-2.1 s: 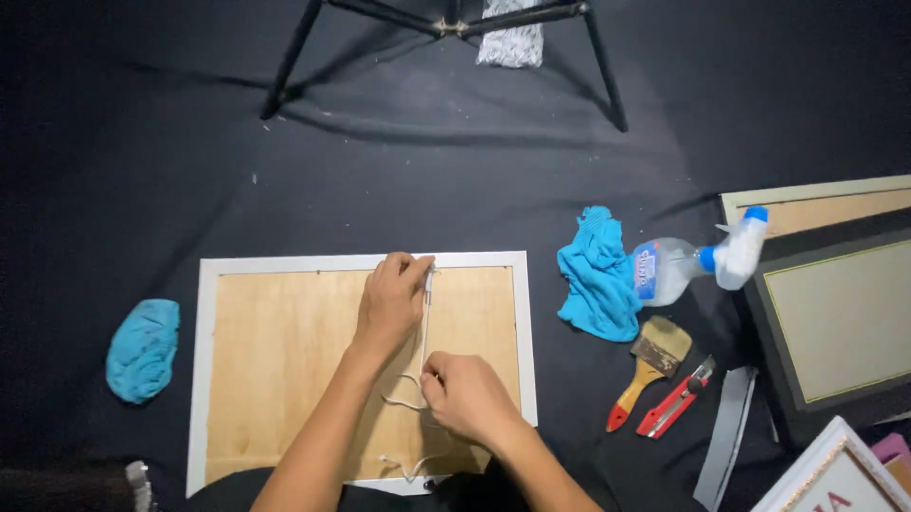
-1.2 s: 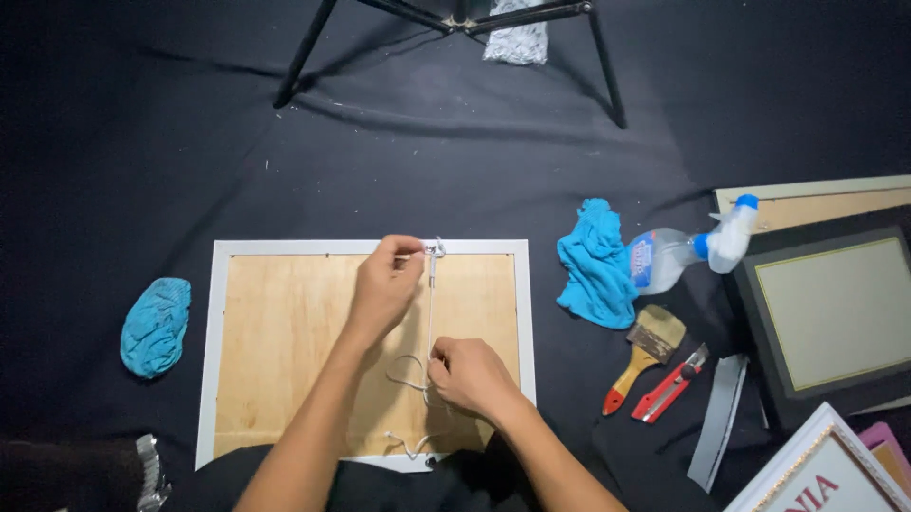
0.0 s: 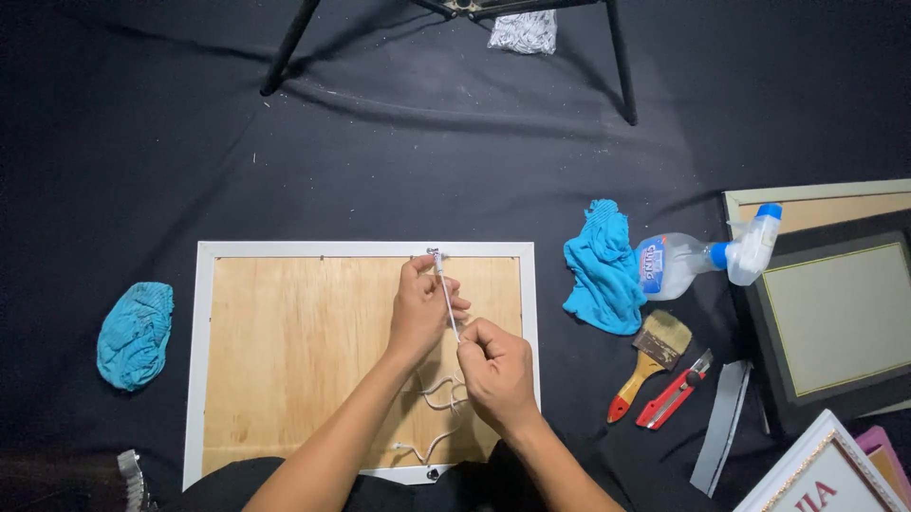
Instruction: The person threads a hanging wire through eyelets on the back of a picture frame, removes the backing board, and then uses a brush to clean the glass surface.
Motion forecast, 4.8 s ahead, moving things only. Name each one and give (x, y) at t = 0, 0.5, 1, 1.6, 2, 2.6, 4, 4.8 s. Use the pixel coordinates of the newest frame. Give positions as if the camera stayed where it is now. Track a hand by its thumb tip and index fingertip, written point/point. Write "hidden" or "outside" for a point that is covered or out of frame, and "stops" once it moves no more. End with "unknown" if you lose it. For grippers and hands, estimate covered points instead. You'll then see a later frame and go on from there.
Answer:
left hand: (448, 282)/(434, 260) (440, 284)/(445, 254) (439, 276)/(438, 254) (439, 270)/(441, 256) (438, 272)/(441, 251) (438, 274)/(434, 281) (442, 256)/(455, 258) (442, 266)/(446, 258)

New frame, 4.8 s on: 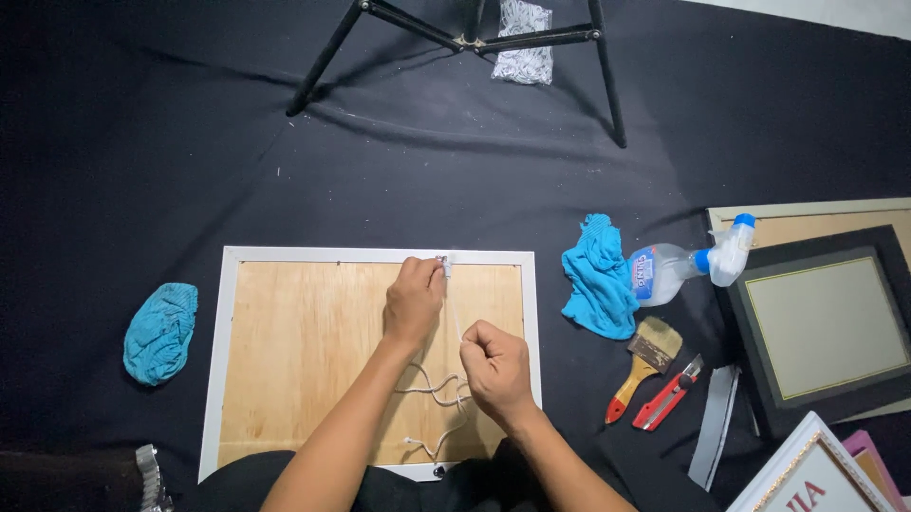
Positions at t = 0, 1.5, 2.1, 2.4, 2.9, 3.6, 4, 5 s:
white hanging cord: (461, 341) (438, 353) (429, 357) (430, 355) (433, 356) (429, 359) stops
left hand: (438, 273)/(441, 266) (445, 274)/(447, 279) (451, 281)/(422, 307) (437, 276)/(435, 282) (452, 283)/(436, 261) (445, 279)/(444, 262) (450, 281)/(438, 280) (426, 264)/(427, 256)
right hand: (467, 347)/(463, 363) (444, 368)/(448, 378) (435, 382)/(447, 390) (437, 380)/(446, 387) (442, 372)/(446, 384) (438, 379)/(446, 392) (439, 377)/(450, 389) (435, 377)/(434, 388)

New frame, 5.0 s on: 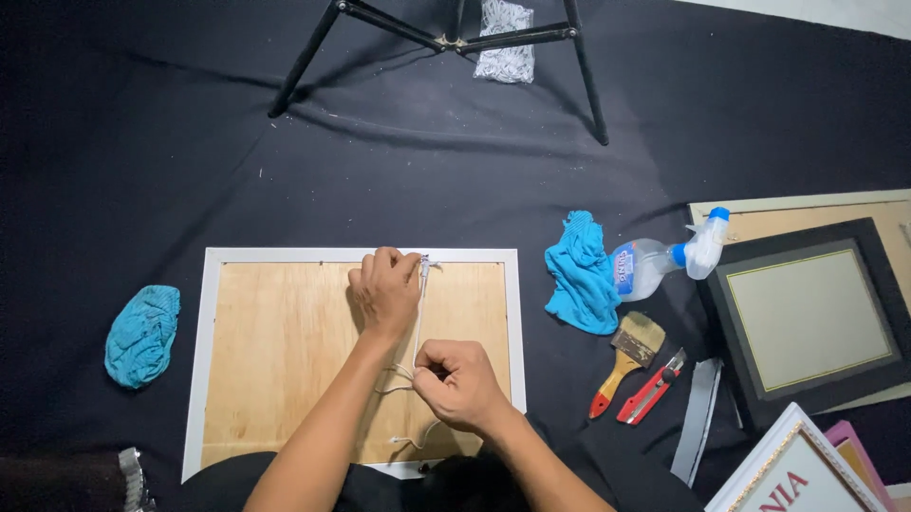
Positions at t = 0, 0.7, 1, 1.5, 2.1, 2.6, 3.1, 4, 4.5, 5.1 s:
white hanging cord: (416, 356) (417, 353) (416, 354) (417, 350) (421, 353) (430, 354) (420, 347) (419, 336) (424, 349) (438, 370)
left hand: (417, 263)/(418, 256) (409, 270)/(406, 276) (429, 270)/(428, 270) (428, 281)/(429, 256) (430, 278)/(423, 284) (441, 276)/(422, 261) (420, 269)/(418, 261) (432, 298)/(432, 298) (420, 332)/(419, 330) (432, 340)/(423, 359)
right hand: (424, 375)/(423, 386) (424, 381)/(426, 389) (422, 383)/(430, 391) (418, 387)/(430, 395) (426, 381)/(434, 390) (441, 368)/(438, 380) (431, 364)/(431, 375) (403, 395)/(419, 399) (426, 335)/(423, 329) (443, 307)/(433, 311)

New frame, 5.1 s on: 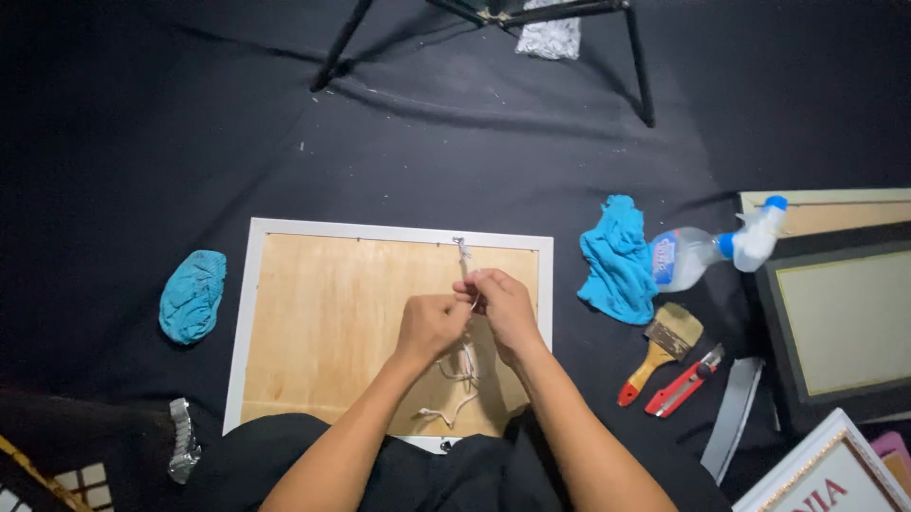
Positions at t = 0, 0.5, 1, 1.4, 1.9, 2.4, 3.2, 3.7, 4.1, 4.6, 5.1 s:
white hanging cord: (467, 338) (459, 306) (472, 299) (473, 330) (469, 339) (468, 343) (474, 343) (468, 336) (475, 350) (477, 346) (456, 272)
left hand: (463, 310)/(453, 328) (455, 262)/(461, 265) (475, 286)/(476, 291) (481, 296)/(477, 301) (470, 282)/(479, 281) (482, 304)/(483, 311) (475, 302)/(479, 308) (476, 298)/(480, 308) (477, 310)/(471, 317) (485, 293)/(488, 291) (457, 277)/(450, 275)
right hand: (476, 277)/(465, 281) (462, 299)/(456, 305) (485, 294)/(477, 296) (480, 284)/(472, 283) (479, 303)/(474, 311) (476, 288)/(472, 289) (510, 289)/(503, 301) (480, 314)/(475, 320) (480, 287)/(477, 284) (477, 301)/(474, 308) (445, 318)/(446, 324)

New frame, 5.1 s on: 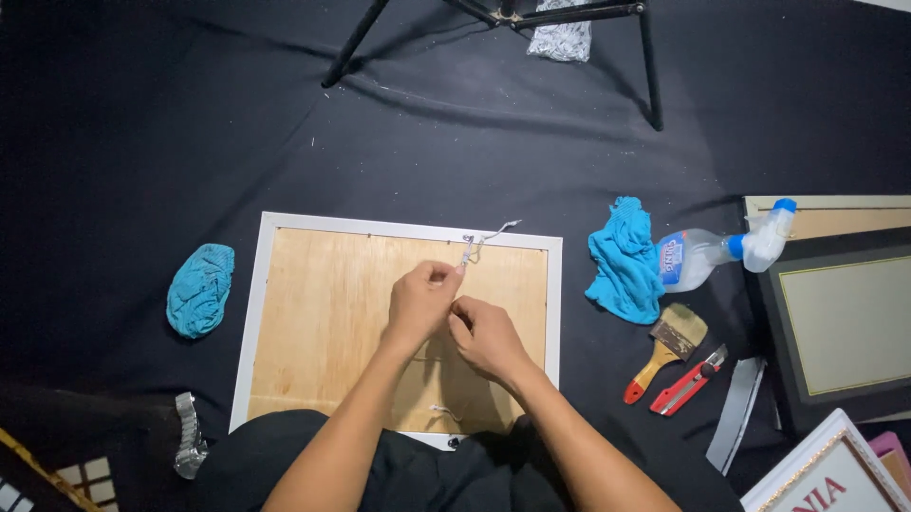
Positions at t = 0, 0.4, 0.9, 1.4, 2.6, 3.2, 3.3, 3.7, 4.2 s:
white hanging cord: (461, 273) (459, 305) (462, 313) (460, 330) (459, 276) (469, 327) (473, 334) (474, 291) (479, 297)
left hand: (463, 278)/(455, 276) (455, 287)/(456, 286) (465, 291)/(468, 289) (470, 300)/(469, 302) (471, 284)/(459, 271) (472, 299)/(476, 302) (480, 307)/(482, 309) (468, 298)/(469, 289) (469, 279)/(472, 263)
right hand: (451, 320)/(451, 325) (470, 309)/(464, 268) (476, 304)/(473, 247) (476, 283)/(474, 262) (454, 326)/(450, 331) (476, 288)/(469, 266) (478, 284)/(471, 265) (491, 274)/(480, 277) (492, 280)/(482, 289)

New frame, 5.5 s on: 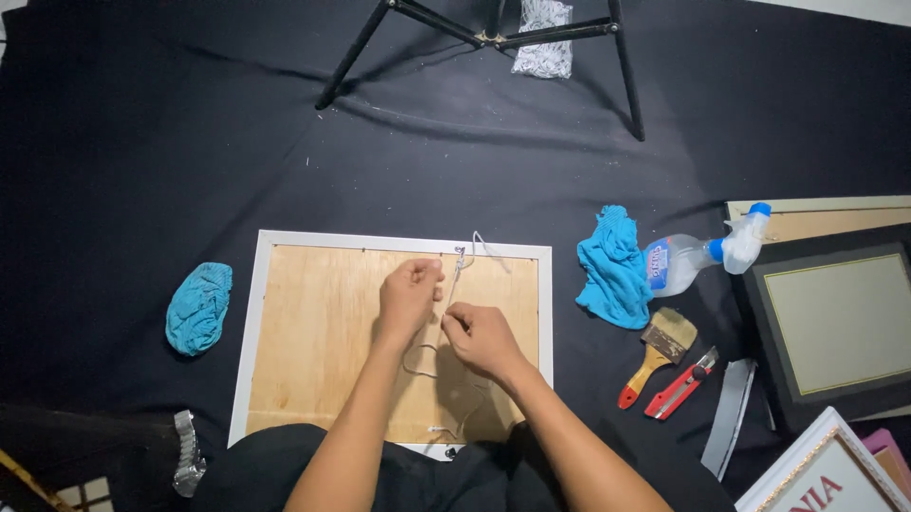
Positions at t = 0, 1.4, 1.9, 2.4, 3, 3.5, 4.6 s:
white hanging cord: (448, 303) (426, 314) (430, 307) (431, 320) (436, 335) (453, 332) (462, 342)
left hand: (440, 268)/(440, 269) (440, 269)/(432, 270) (425, 296)/(416, 293) (439, 273)/(429, 276) (441, 282)/(429, 285) (450, 327)/(451, 327) (447, 268)/(439, 258)
right hand: (450, 322)/(446, 329) (430, 352)/(437, 354) (451, 351)/(452, 340) (458, 349)/(458, 341) (458, 325)/(462, 312) (468, 295)/(460, 290) (480, 278)/(471, 286)

